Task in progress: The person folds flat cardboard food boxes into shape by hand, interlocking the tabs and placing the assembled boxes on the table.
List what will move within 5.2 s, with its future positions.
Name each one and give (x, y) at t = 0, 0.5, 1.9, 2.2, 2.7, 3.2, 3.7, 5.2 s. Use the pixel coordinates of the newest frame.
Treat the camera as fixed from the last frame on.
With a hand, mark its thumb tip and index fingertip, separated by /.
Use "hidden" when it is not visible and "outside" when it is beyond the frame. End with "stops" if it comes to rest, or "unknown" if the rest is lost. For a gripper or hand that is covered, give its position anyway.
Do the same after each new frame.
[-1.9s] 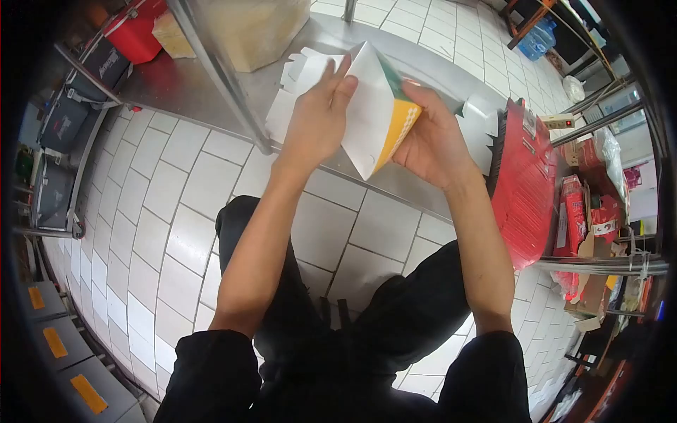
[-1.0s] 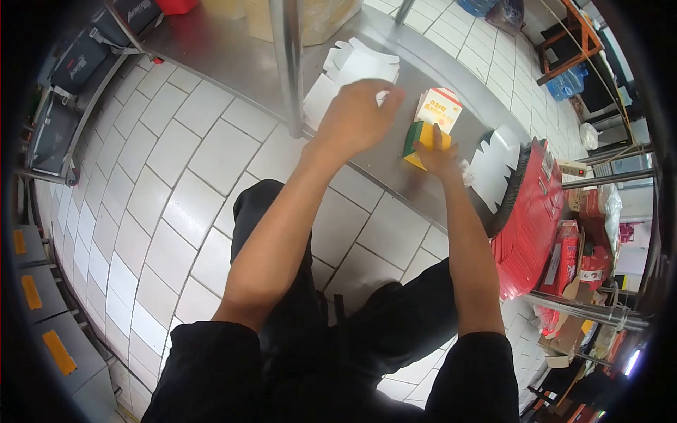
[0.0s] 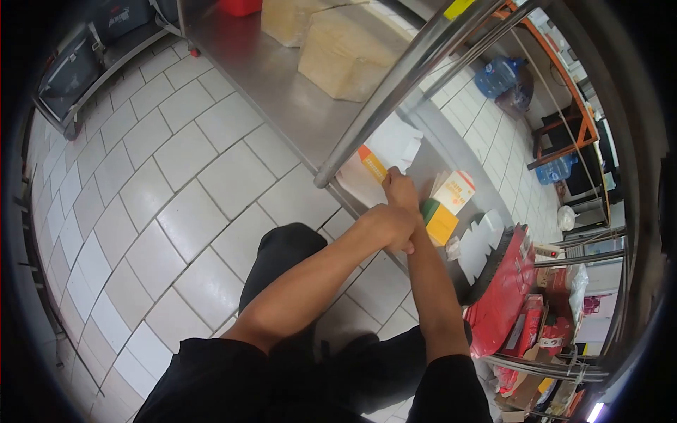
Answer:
yellow, green and orange cardboard food box: (381, 157) (423, 152) (481, 232) (479, 233) (474, 236) (479, 243) (493, 222) (490, 252)
left hand: (409, 253)/(397, 240) (455, 165)/(432, 126) (487, 224)/(487, 216) (486, 221)/(484, 209) (483, 218)/(481, 211) (485, 227)/(484, 218) (480, 193)/(483, 185) (505, 257)/(502, 241)
right hand: (386, 175)/(391, 176) (430, 189)/(434, 171) (506, 227)/(503, 224) (504, 229)/(502, 224) (496, 229)/(498, 229) (496, 236)/(500, 235) (514, 229)/(528, 207) (489, 239)/(488, 227)

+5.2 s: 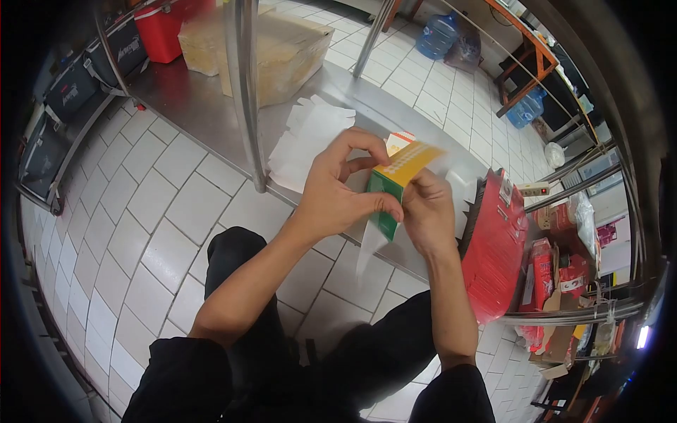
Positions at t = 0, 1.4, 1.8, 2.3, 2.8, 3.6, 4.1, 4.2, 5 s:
yellow, green and orange cardboard food box: (391, 196) (347, 134) (332, 184) (335, 122) (395, 140) (422, 177) (429, 180) (434, 183) (397, 161)
left hand: (403, 195)/(394, 177) (364, 135)/(376, 126) (329, 160)/(363, 147) (366, 139)/(365, 129) (341, 121)/(335, 113) (374, 153)/(374, 149) (380, 156)/(383, 165) (390, 164)/(390, 172) (369, 140)/(366, 150)
right hand: (392, 182)/(388, 169) (398, 170)/(413, 163) (413, 166)/(413, 165) (379, 196)/(367, 154) (441, 154)/(422, 141) (409, 157)/(401, 151) (405, 169)/(404, 158) (405, 170)/(406, 155) (447, 155)/(477, 151)

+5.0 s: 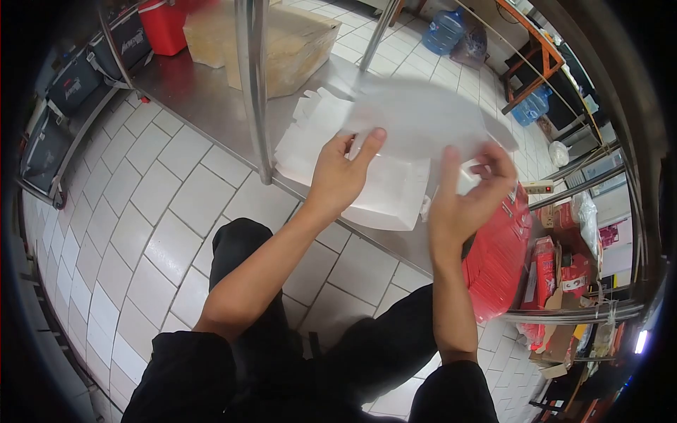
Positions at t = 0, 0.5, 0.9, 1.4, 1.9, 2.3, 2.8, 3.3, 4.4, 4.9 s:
yellow, green and orange cardboard food box: (407, 153) (402, 148) (390, 193) (376, 183) (382, 160) (396, 198) (398, 199) (400, 190) (393, 190) (380, 204)
left hand: (380, 131)/(376, 142) (378, 133)/(376, 128) (369, 128)/(376, 129) (392, 149)/(388, 141) (384, 140)/(384, 129) (399, 156)/(402, 153) (377, 140)/(375, 137) (391, 146)/(393, 146) (407, 173)/(403, 142) (359, 119)/(366, 134)
right hand: (459, 149)/(488, 145) (482, 143)/(457, 132) (407, 178)/(407, 171) (408, 162)/(410, 166) (383, 169)/(383, 155) (445, 148)/(433, 155) (466, 146)/(477, 140) (427, 151)/(421, 150) (418, 162)/(415, 142) (439, 159)/(448, 139)

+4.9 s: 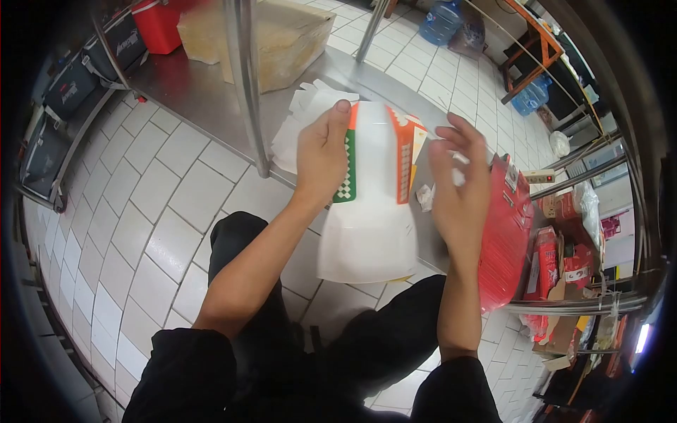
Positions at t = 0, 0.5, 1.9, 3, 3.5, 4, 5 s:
yellow, green and orange cardboard food box: (372, 190) (401, 192) (387, 162) stops
yellow, green and orange cardboard food box: (304, 122) (304, 122) (304, 122) (304, 122) (303, 126) (329, 89) (386, 86)
left hand: (351, 107)/(360, 122) (384, 183)/(410, 154) (342, 122)/(343, 114) (346, 251)/(333, 237) (346, 250)/(342, 241) (327, 124)/(317, 124) (302, 117)/(313, 118)
right hand: (434, 144)/(443, 124) (430, 140)/(424, 133) (377, 167)/(401, 157) (354, 142)/(365, 130) (304, 155)/(306, 150) (353, 96)/(357, 96) (428, 99)/(422, 105)

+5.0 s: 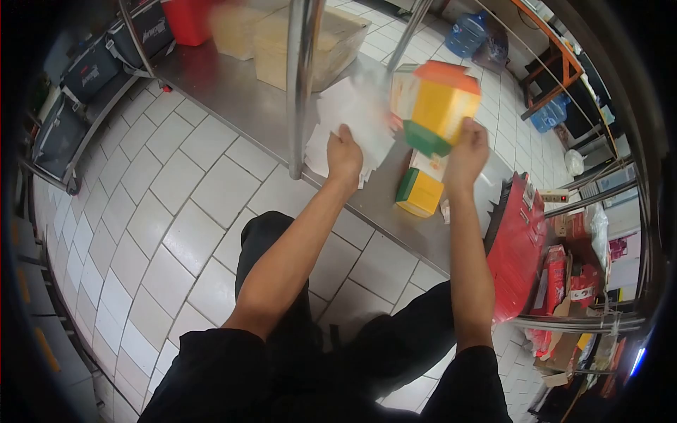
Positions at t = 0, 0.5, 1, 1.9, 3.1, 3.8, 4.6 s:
yellow, green and orange cardboard food box: (432, 106) (472, 144) (468, 194) (507, 186) (520, 182) (532, 215) (512, 228)
left hand: (346, 125)/(353, 127) (401, 133)/(382, 118) (405, 157)/(404, 134) (423, 170)/(420, 160) (441, 183)/(444, 153) (434, 170)/(439, 165) (450, 200)/(440, 184)
right hand: (467, 121)/(459, 125) (438, 142)/(441, 134) (430, 160)/(433, 140) (449, 170)/(445, 172) (474, 164)/(461, 157) (454, 174)/(447, 172) (428, 180)/(429, 168)

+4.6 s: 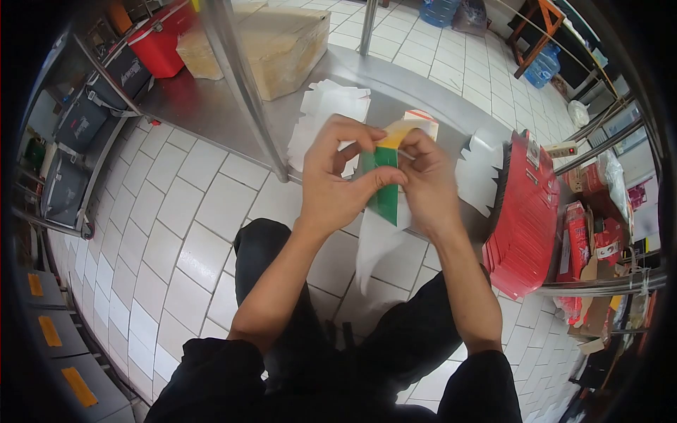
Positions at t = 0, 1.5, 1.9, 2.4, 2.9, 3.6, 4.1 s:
yellow, green and orange cardboard food box: (386, 190) (317, 128) (296, 160) (296, 186) (353, 120) (423, 119) (418, 141)
left hand: (403, 171)/(389, 156) (351, 126)/(348, 110) (337, 154)/(340, 127) (342, 156)/(340, 127) (339, 130)/(352, 123) (391, 166)/(415, 129) (382, 147)/(384, 122)
right hand: (385, 155)/(384, 142) (394, 161)/(402, 142) (385, 158)/(393, 148) (377, 168)/(381, 152) (451, 115)/(441, 106) (447, 124)/(424, 105) (423, 127)/(410, 123)

